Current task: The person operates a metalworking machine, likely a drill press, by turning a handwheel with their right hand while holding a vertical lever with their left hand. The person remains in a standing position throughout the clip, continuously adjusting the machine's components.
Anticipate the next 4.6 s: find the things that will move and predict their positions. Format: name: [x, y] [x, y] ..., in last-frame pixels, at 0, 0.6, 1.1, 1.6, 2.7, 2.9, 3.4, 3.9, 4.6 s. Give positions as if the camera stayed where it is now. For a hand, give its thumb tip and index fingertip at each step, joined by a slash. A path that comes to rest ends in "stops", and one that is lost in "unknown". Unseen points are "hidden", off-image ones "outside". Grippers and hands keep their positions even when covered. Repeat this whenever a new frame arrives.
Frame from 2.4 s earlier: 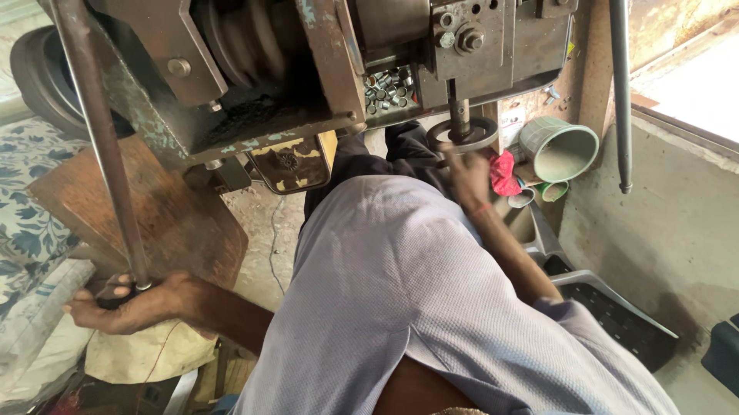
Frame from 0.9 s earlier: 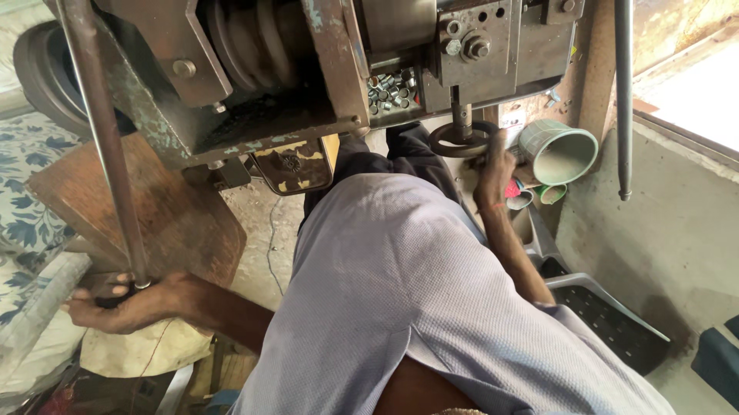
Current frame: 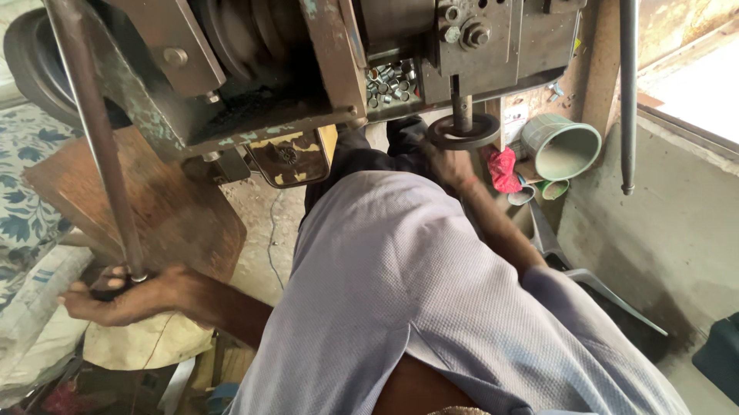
long steel lever with black knob: [103, 146] [113, 150] [111, 150] [108, 148] [125, 165] [123, 160] [112, 151] stops
left hand: [65, 303]/[80, 284] [85, 306]/[90, 286] [68, 304]/[84, 288] [69, 308]/[87, 283] [79, 311]/[92, 283] [109, 292]/[100, 282] [70, 312]/[77, 287] [72, 312]/[77, 286] [69, 310]/[85, 288]
right hand: [423, 142]/[430, 140] [461, 135]/[453, 132] [448, 140]/[443, 129] [522, 116]/[483, 123] [438, 156]/[427, 149] [469, 137]/[456, 127] [439, 139]/[441, 136] [524, 116]/[484, 118] [425, 143]/[432, 139]

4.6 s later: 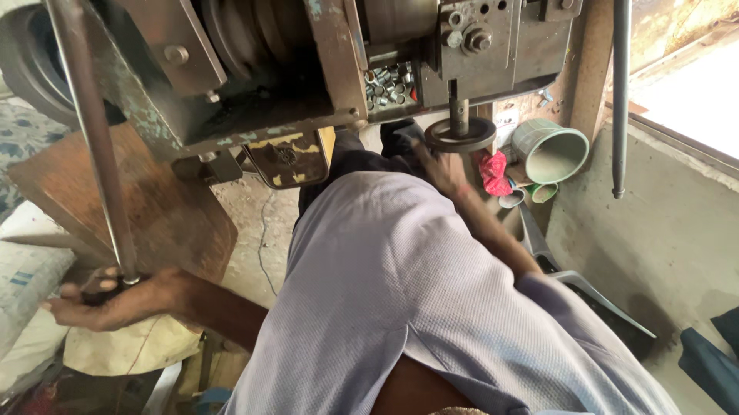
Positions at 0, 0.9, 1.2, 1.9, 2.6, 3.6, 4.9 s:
left hand: [53, 313]/[70, 290] [55, 310]/[48, 292] [52, 314]/[60, 290] [53, 315]/[72, 291] [50, 313]/[63, 290] [51, 312]/[69, 289] [44, 314]/[72, 292]
right hand: [419, 145]/[426, 141] [451, 155]/[450, 144] [434, 150]/[433, 152] [520, 118]/[477, 138] [481, 155]/[472, 158] [434, 155]/[431, 150] [477, 150]/[469, 150]

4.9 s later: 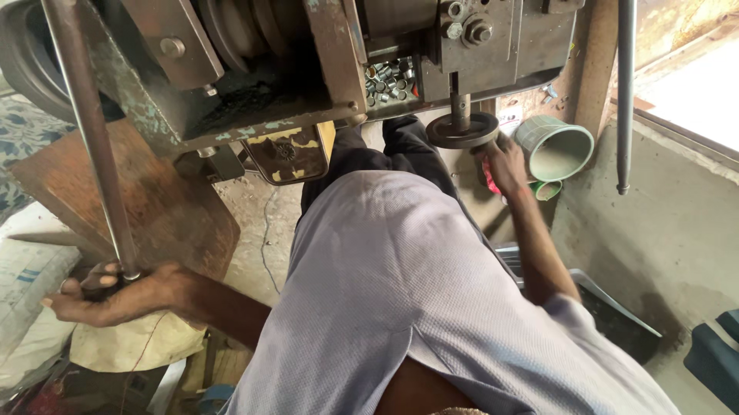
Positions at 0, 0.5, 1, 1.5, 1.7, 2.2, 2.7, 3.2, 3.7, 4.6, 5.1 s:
left hand: [49, 307]/[76, 285] [53, 306]/[80, 286] [59, 308]/[59, 284] [59, 306]/[73, 281] [59, 309]/[74, 284] [59, 308]/[73, 284] [63, 309]/[84, 284] [52, 310]/[69, 286] [55, 307]/[73, 283] [51, 307]/[78, 284] [63, 306]/[81, 280]
right hand: [481, 146]/[473, 146] [451, 139]/[448, 132] [433, 151]/[433, 154] [521, 116]/[480, 130] [522, 114]/[481, 127] [470, 132]/[472, 139] [456, 133]/[452, 131] [432, 141]/[436, 132] [519, 117]/[478, 127] [482, 151]/[470, 151] [432, 141]/[436, 140]

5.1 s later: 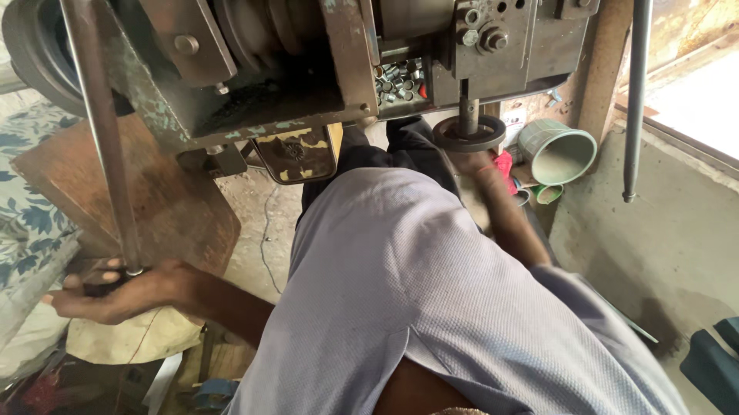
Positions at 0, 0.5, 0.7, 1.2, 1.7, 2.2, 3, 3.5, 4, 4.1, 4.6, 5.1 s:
left hand: [59, 302]/[79, 277] [55, 306]/[77, 282] [53, 307]/[74, 281] [56, 310]/[79, 280] [44, 304]/[76, 281] [58, 300]/[84, 281] [53, 305]/[63, 279] [55, 306]/[65, 279] [49, 305]/[73, 279] [52, 303]/[76, 278] [48, 309]/[78, 285] [46, 303]/[78, 280]
right hand: [434, 144]/[438, 143] [452, 148]/[447, 158] [512, 130]/[478, 140] [526, 120]/[484, 130] [462, 138]/[463, 141] [463, 143]/[455, 137] [503, 132]/[470, 144] [527, 122]/[487, 143] [464, 133]/[463, 125] [483, 151]/[475, 147] [445, 142]/[442, 136] [437, 152]/[434, 149]

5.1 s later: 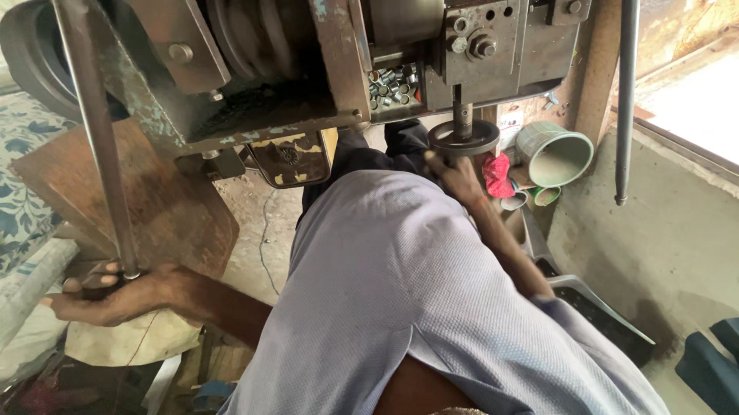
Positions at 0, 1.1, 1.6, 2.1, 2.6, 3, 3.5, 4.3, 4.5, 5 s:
left hand: [52, 307]/[83, 283] [50, 307]/[76, 281] [68, 304]/[102, 289] [53, 309]/[81, 283] [58, 311]/[82, 283] [55, 322]/[69, 283] [56, 316]/[73, 276] [50, 309]/[76, 283] [50, 310]/[78, 284] [57, 309]/[74, 282]
right hand: [438, 153]/[434, 150] [432, 148]/[430, 140] [451, 145]/[446, 139] [488, 149]/[483, 136] [515, 127]/[479, 130] [525, 123]/[484, 140] [437, 138]/[436, 134] [438, 155]/[429, 157] [480, 143]/[474, 137] [518, 126]/[480, 129]

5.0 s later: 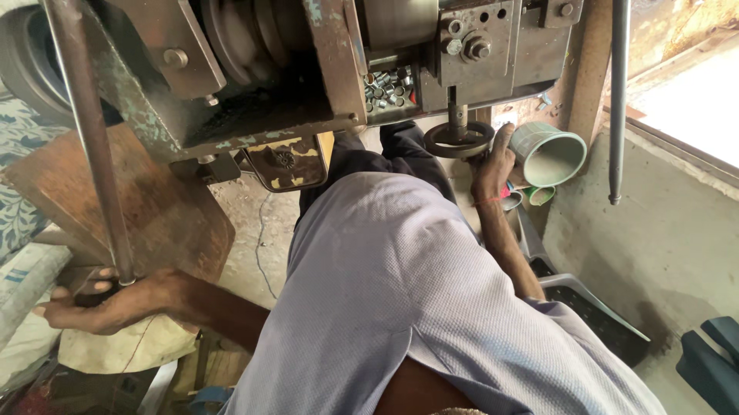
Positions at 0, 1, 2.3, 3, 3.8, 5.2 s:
left hand: [51, 315]/[68, 287] [48, 313]/[64, 289] [49, 313]/[71, 288] [50, 312]/[72, 284] [66, 314]/[81, 285] [47, 315]/[68, 286]
right hand: [512, 127]/[474, 129] [482, 153]/[472, 161] [509, 131]/[476, 132] [485, 137]/[472, 159] [454, 139]/[452, 134] [513, 127]/[473, 146]

